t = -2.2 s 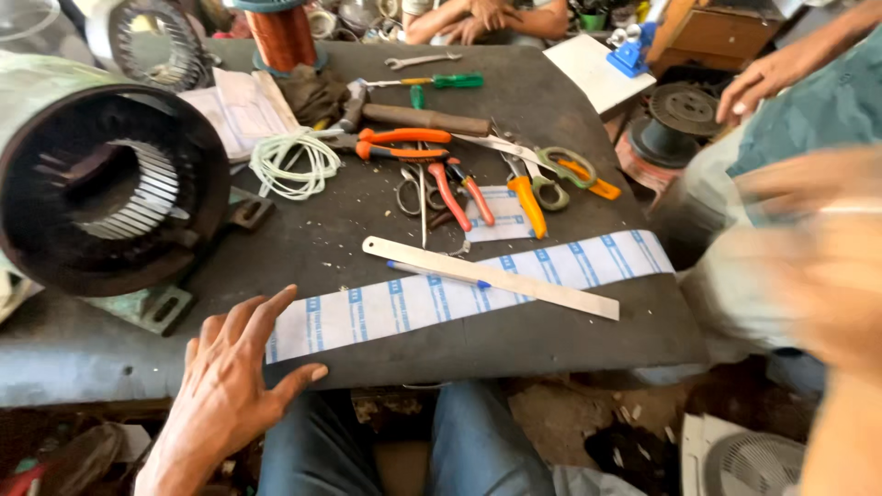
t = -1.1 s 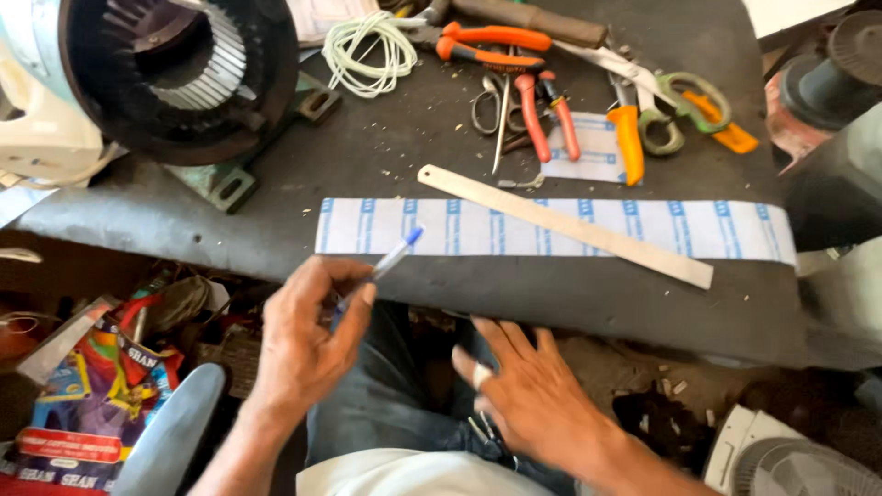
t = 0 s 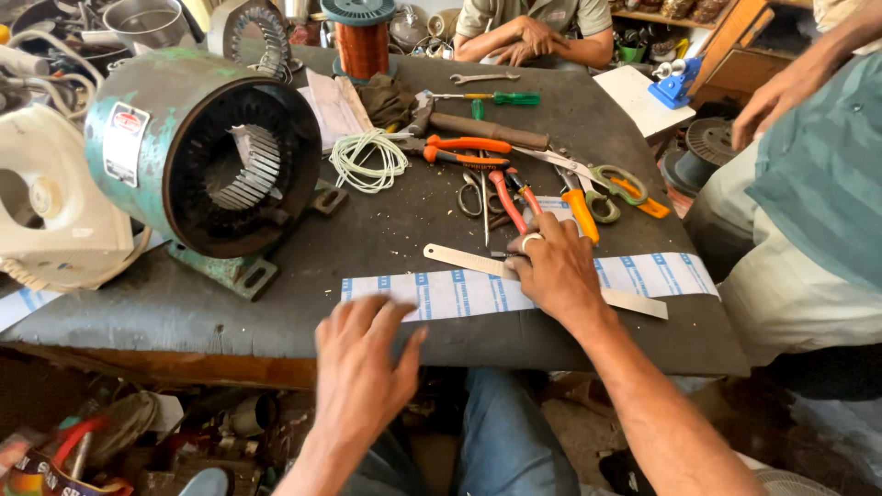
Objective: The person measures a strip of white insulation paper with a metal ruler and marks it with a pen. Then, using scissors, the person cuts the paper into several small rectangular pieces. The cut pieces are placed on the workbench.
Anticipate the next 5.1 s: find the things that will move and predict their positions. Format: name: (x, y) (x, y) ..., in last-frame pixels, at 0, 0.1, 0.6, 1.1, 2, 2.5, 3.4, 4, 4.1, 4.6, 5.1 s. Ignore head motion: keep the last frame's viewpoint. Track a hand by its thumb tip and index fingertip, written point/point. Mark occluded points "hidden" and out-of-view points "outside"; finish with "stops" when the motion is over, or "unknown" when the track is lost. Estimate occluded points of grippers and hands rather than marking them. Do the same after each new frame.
metal ruler: (546, 281) (546, 281) (539, 279) (535, 242) (481, 299) (480, 302) (458, 293) stops
short dark marking pen with metal spring: (504, 255) (508, 260) (497, 295) (582, 308) (506, 291) (433, 301) (432, 308) (429, 299) (419, 305) (429, 305) (430, 312)
left hand: (414, 337)/(408, 309) (437, 294)/(441, 256) (450, 274)/(478, 248) (493, 376)/(482, 360) (403, 367)/(369, 317) (389, 359)/(358, 319) (390, 353)/(357, 314) (388, 350)/(356, 312) (389, 350)/(356, 312) (394, 354)/(364, 316) (400, 355)/(372, 320)
right hand: (515, 258)/(515, 243) (511, 261)/(511, 253) (527, 308)/(504, 283) (603, 325)/(590, 314) (493, 289)/(494, 280) (391, 299)/(391, 285) (388, 289)/(387, 281) (388, 284)/(383, 270) (384, 290)/(376, 274) (390, 292)/(382, 285) (394, 297)/(385, 293)

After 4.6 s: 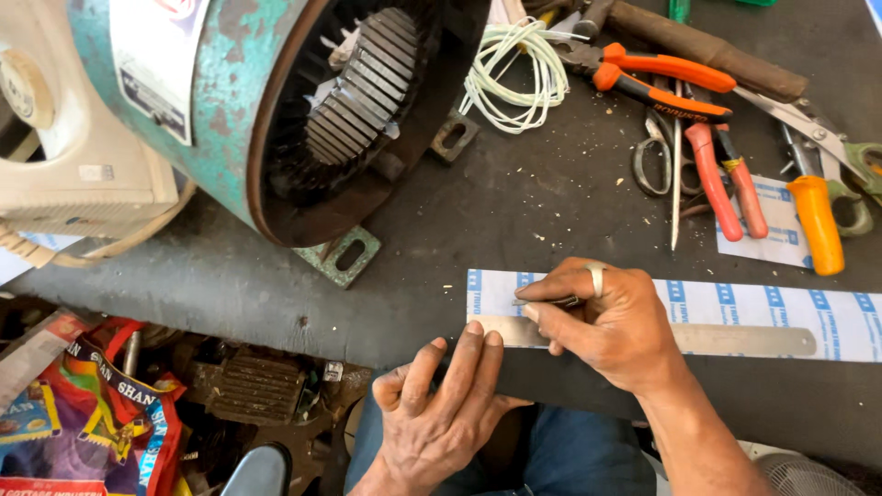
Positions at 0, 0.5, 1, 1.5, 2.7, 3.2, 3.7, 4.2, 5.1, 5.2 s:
short dark marking pen with metal spring: (549, 302) (555, 314) (548, 318) (547, 318) (552, 315) (544, 316) (583, 291) (582, 314) (602, 310) (599, 306)
right hand: (533, 310)/(521, 296) (540, 321)/(526, 311) (532, 321)/(521, 305) (525, 318)/(519, 304) (530, 321)/(520, 305) (522, 315)/(518, 301) (561, 291)/(554, 280) (565, 318)/(557, 305) (582, 311)/(576, 298) (581, 310)/(574, 298)

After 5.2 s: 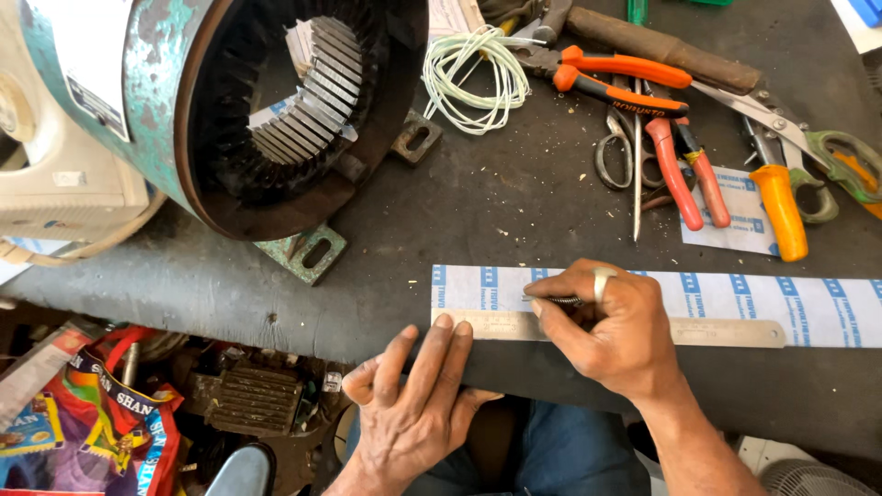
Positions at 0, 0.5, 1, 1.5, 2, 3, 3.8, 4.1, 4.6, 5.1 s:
short dark marking pen with metal spring: (560, 299) (560, 304) (552, 313) (550, 311) (549, 311) (615, 293) (596, 313) stops
left hand: (496, 392)/(463, 333) (490, 382)/(488, 339) (497, 369)/(487, 340) (497, 362)/(487, 337) (497, 368)/(486, 338) (479, 372)/(480, 339) (488, 380)/(485, 339) (484, 377)/(485, 340) (488, 379)/(483, 339) (484, 371)/(484, 339)
right hand: (543, 303)/(536, 292) (540, 311)/(530, 304) (529, 314)/(519, 303) (532, 311)/(522, 298) (532, 314)/(524, 301) (601, 296)/(595, 289) (581, 317)/(571, 301) stops

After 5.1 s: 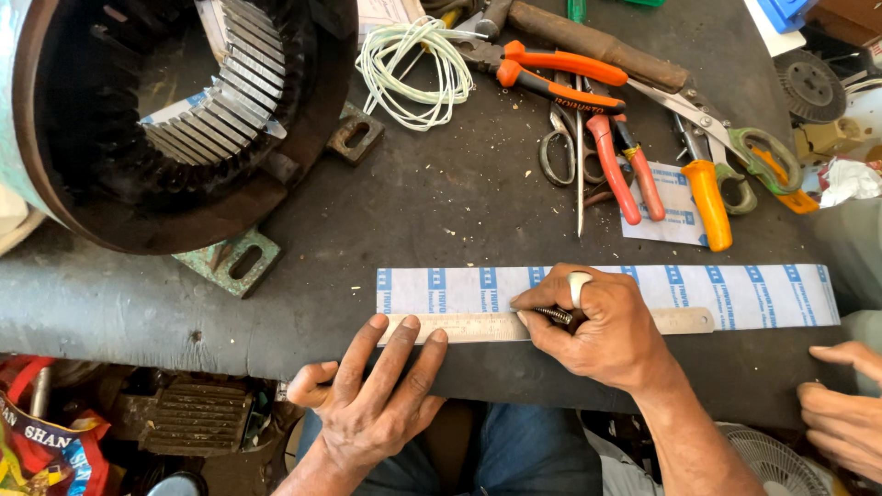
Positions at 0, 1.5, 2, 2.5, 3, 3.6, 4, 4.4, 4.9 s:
short dark marking pen with metal spring: (549, 314) (585, 310) (585, 313) (619, 307) (622, 306) (642, 307) (635, 309) stops
left hand: (438, 376)/(437, 343) (420, 390)/(415, 349) (422, 386)/(416, 350) (416, 379)/(407, 343) (405, 404)/(397, 362) (404, 407)/(394, 357) (406, 408)/(401, 358) (413, 404)/(400, 360) (411, 388)/(396, 358)
right hand: (528, 317)/(519, 303) (563, 317)/(556, 305) (563, 320)/(558, 311) (597, 315)/(587, 303) (601, 316)/(591, 307) (617, 314)/(610, 302) stops

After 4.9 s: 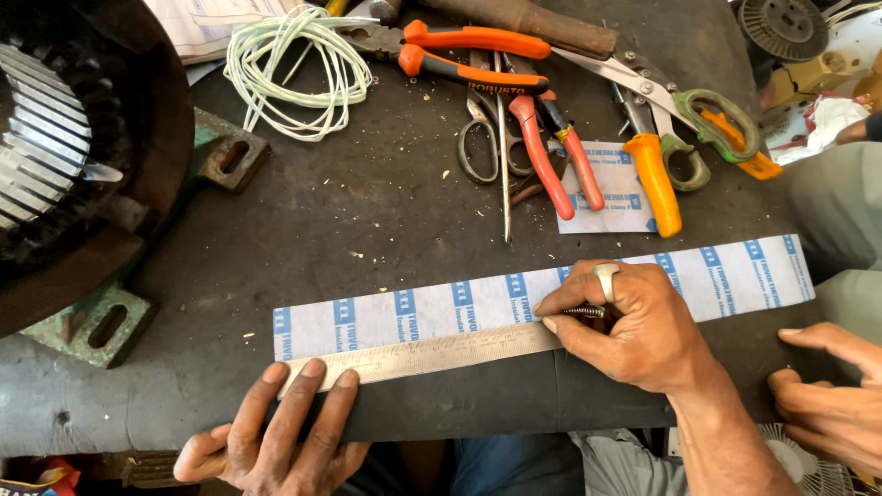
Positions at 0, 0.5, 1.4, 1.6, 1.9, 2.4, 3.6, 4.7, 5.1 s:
short dark marking pen with metal spring: (579, 313) (581, 307) (569, 322) (567, 320) (571, 320) (634, 284) (619, 312) (690, 293) (678, 298)
left hand: (357, 414)/(336, 386) (359, 418)/(338, 388) (359, 414)/(335, 386) (352, 410)/(333, 381) (355, 417)/(334, 387) (354, 423)/(339, 382) (352, 435)/(334, 385) (349, 413)/(329, 378) (343, 432)/(317, 377)
right hand: (557, 323)/(545, 312) (561, 317)/(548, 304) (544, 328)/(536, 314) (545, 327)/(536, 313) (546, 327)/(537, 313) (621, 283)/(614, 270) (596, 320)/(588, 306) (666, 299)/(657, 288) (654, 310)/(641, 299)

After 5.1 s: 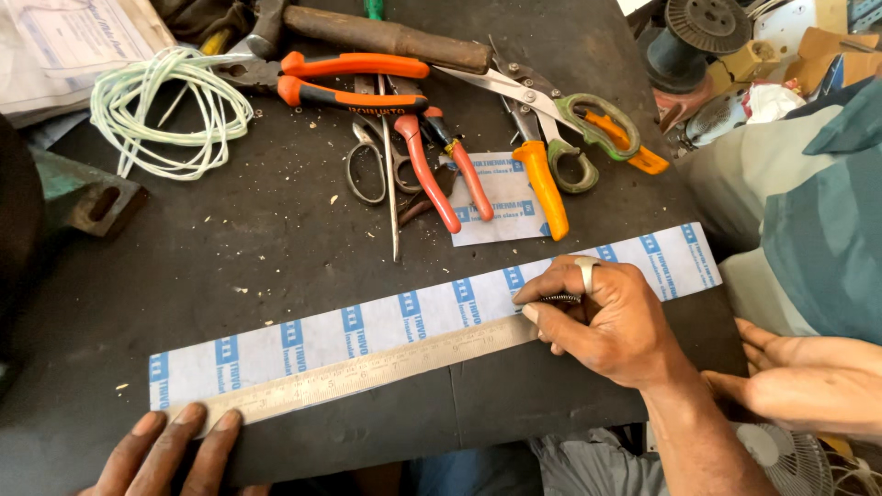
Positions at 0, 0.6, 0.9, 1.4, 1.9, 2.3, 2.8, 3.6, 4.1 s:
metal ruler: (368, 372) (368, 372) (368, 372) (368, 372) (358, 411) (406, 455) (508, 414) (536, 425) (531, 416)
short dark marking pen with metal spring: (555, 299) (548, 305) (546, 310) (574, 290) (551, 426) (548, 481) outside (570, 312) (565, 314)
left hand: (254, 475)/(223, 420) (227, 460)/(223, 427) (229, 460)/(225, 428) (256, 469)/(225, 424) (259, 462)/(223, 414) (418, 481)/(351, 379) (528, 424)/(499, 330) (543, 418)/(507, 319) (538, 413)/(502, 315)
right hand: (536, 313)/(523, 304) (528, 318)/(518, 308) (525, 322)/(515, 310) (557, 293)/(550, 282) (541, 428)/(541, 394) (755, 297)/(701, 388) (787, 320)/(704, 397) (547, 315)/(544, 305) (543, 315)/(540, 305)

